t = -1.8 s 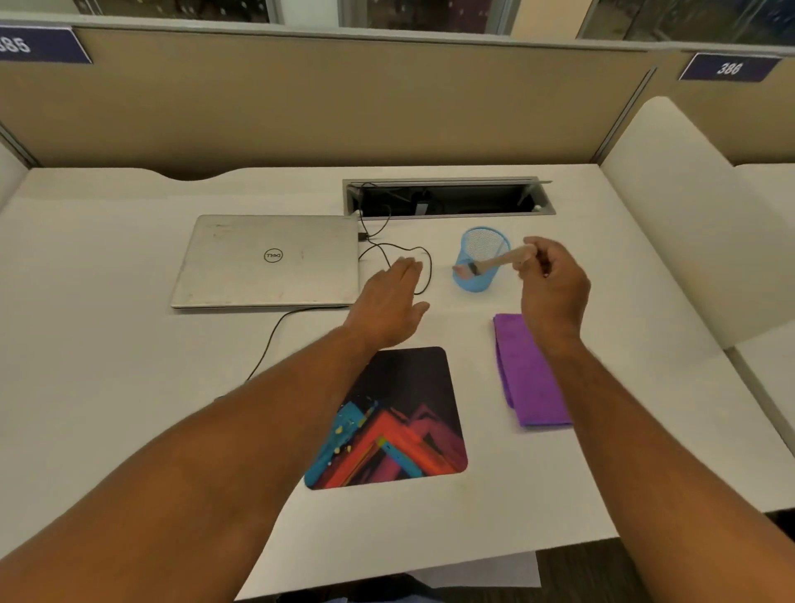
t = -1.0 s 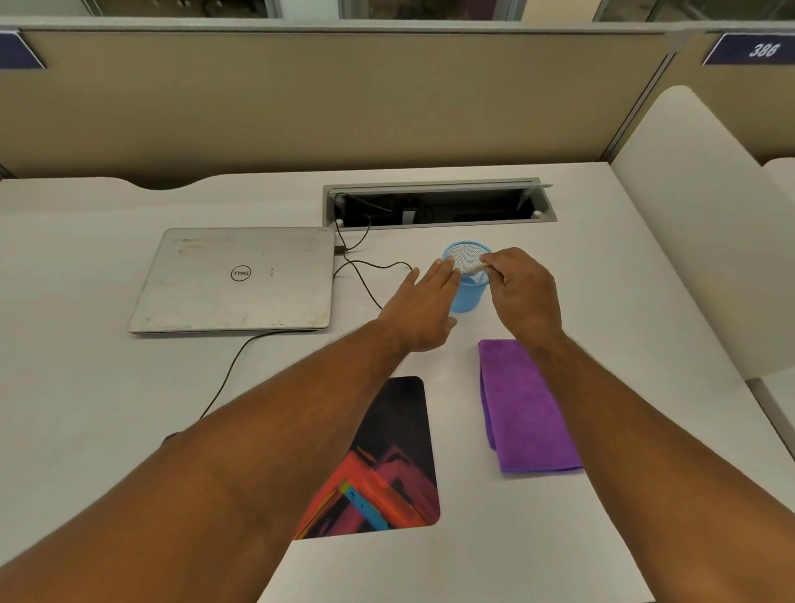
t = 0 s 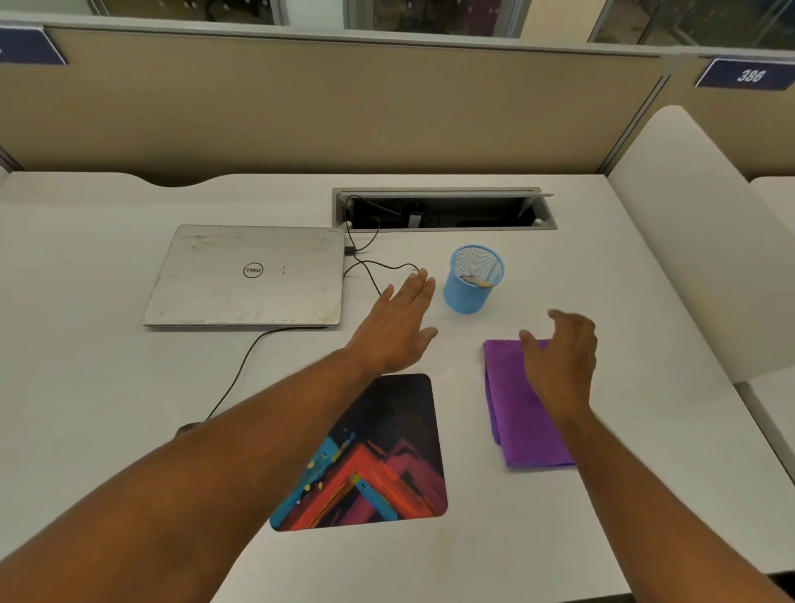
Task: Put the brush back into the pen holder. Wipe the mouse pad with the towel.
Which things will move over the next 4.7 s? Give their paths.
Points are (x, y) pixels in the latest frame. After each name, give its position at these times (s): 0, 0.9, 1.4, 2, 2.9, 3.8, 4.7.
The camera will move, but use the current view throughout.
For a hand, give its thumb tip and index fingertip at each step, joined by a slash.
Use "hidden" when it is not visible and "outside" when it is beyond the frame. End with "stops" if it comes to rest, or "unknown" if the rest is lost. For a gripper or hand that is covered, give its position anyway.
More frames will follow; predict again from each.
purple towel: (524, 405) (512, 413) (355, 407) (343, 422) (364, 415) (334, 475) (340, 423)
left hand: (432, 328)/(427, 278) (321, 426)/(308, 374) (284, 440)/(280, 384) (287, 448)/(280, 383) stops
right hand: (523, 339)/(549, 320) (516, 394)/(513, 381) (356, 393)/(347, 366) (309, 417)/(311, 369) (342, 412)/(331, 373) (308, 466)/(295, 425) (295, 423)/(287, 378)

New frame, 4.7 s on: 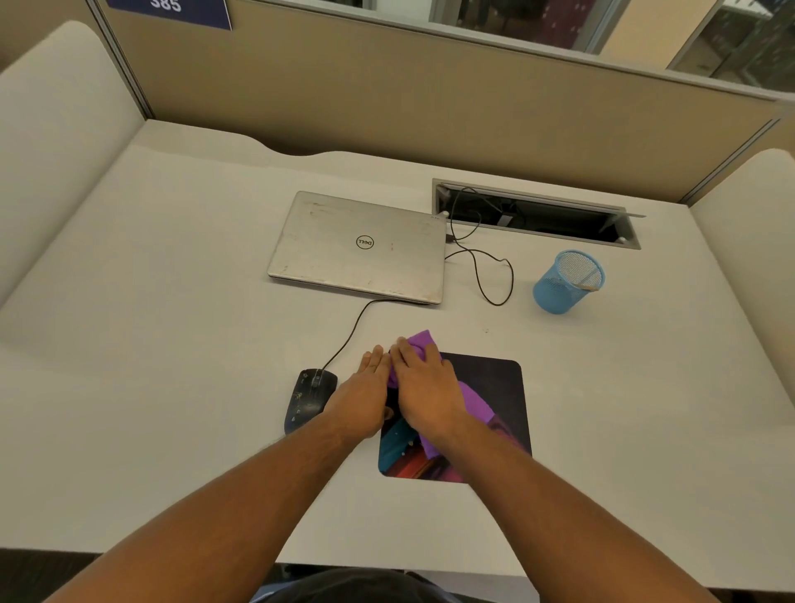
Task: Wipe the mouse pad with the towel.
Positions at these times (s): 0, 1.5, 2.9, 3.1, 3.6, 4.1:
purple towel: (441, 392) (447, 396) (439, 413) (448, 393) stops
left hand: (389, 405)/(388, 344) (391, 405)/(387, 346) (388, 421)/(387, 345) stops
right hand: (402, 384)/(397, 344) (417, 397)/(401, 356) (416, 412)/(397, 374) (423, 388)/(408, 353) (424, 385)/(408, 350) (429, 379)/(418, 349)

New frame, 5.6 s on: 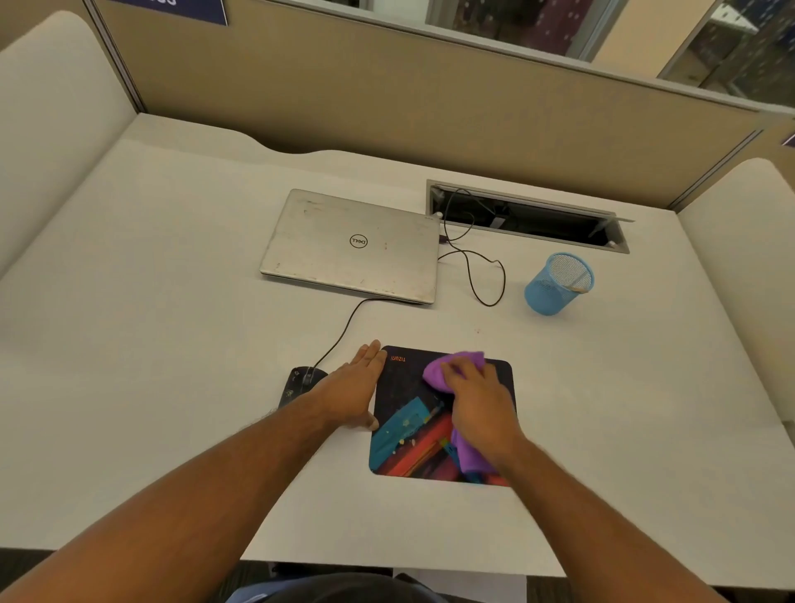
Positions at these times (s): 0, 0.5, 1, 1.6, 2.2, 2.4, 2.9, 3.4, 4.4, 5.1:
purple towel: (462, 408) (444, 444) (454, 463) (456, 460) (427, 483) (413, 506) (433, 508) (449, 488) (426, 464) (435, 432)
right hand: (458, 398)/(443, 362) (437, 425)/(422, 390) (440, 436)/(433, 400) (445, 435)/(437, 403) (413, 461)/(406, 426) (398, 489)/(387, 447) (404, 490)/(394, 454) (411, 487)/(398, 463) (390, 490)/(371, 468) (408, 437)/(387, 418)

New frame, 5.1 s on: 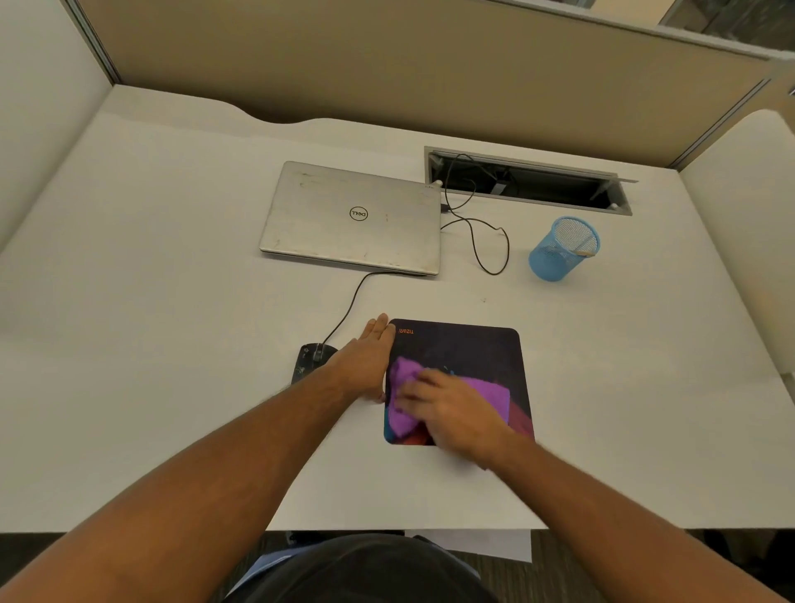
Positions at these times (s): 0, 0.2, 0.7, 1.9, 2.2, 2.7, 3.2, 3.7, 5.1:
purple towel: (447, 400) (450, 355) (441, 370) (445, 335) (447, 353) (441, 356) (429, 361) (432, 379) (438, 429)
right hand: (420, 407)/(399, 390) (421, 370)/(400, 355) (412, 380)/(393, 364) (421, 347)/(400, 326) (418, 364)/(402, 329) (427, 342)/(429, 308) (403, 356)/(400, 330) (404, 370)/(399, 337) (417, 418)/(406, 383)

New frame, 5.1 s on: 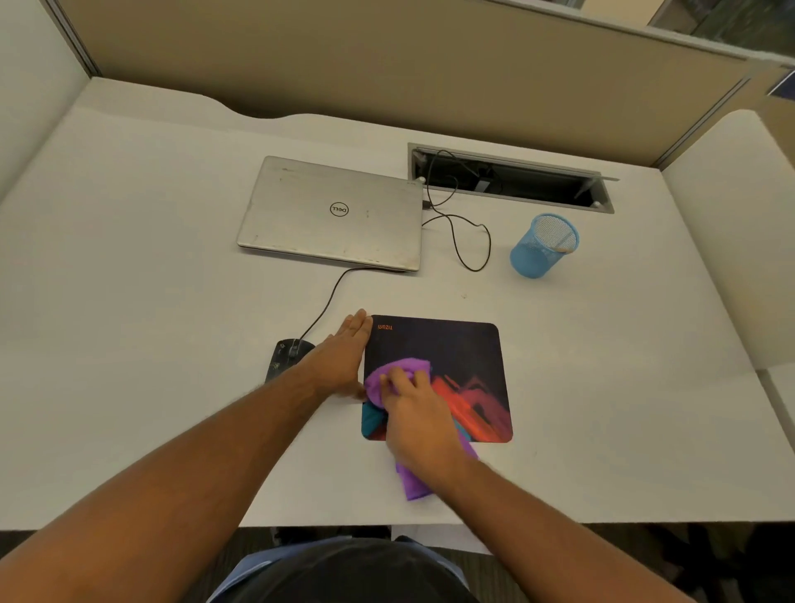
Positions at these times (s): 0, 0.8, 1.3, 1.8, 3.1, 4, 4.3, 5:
purple towel: (415, 425) (462, 431) (473, 458) (479, 417) (490, 367) (492, 369) (490, 413) (484, 323)
left hand: (372, 393)/(367, 310) (372, 393)/(368, 311) (373, 396)/(369, 313) (378, 399)/(386, 320) (381, 408)/(385, 323) stops
right hand: (393, 414)/(384, 379) (433, 411)/(430, 373) (431, 443)/(432, 408) (456, 391)/(465, 361) (464, 353)/(477, 320) (464, 352)/(482, 319) (447, 398)/(471, 361) (455, 310)/(465, 281)

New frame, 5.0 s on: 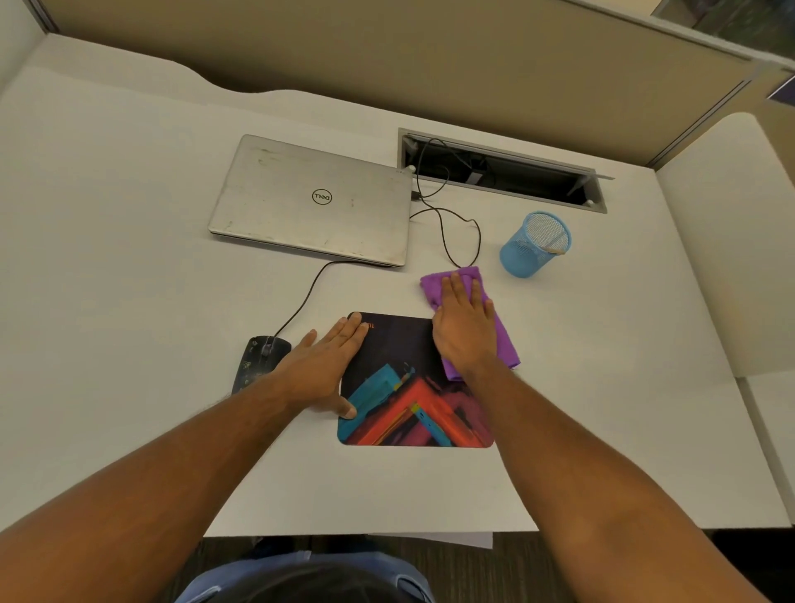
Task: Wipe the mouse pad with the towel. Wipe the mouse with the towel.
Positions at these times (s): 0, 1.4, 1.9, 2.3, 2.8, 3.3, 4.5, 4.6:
purple towel: (470, 323) (569, 599) outside (540, 537) (372, 409) (308, 365) (277, 369) (276, 376)
left hand: (360, 409)/(366, 320) (355, 410)/(365, 321) (359, 410)/(362, 327) (345, 397)/(343, 346) (249, 419)/(231, 316) (258, 427)/(250, 319) (253, 416)/(252, 346) (253, 416)/(253, 344)
right hand: (441, 309)/(452, 278) outside/(566, 557) outside/(615, 580) (563, 500)/(543, 488) (361, 380)/(375, 361) (295, 342)/(288, 323) (258, 364)/(241, 345) (252, 375)/(237, 356)

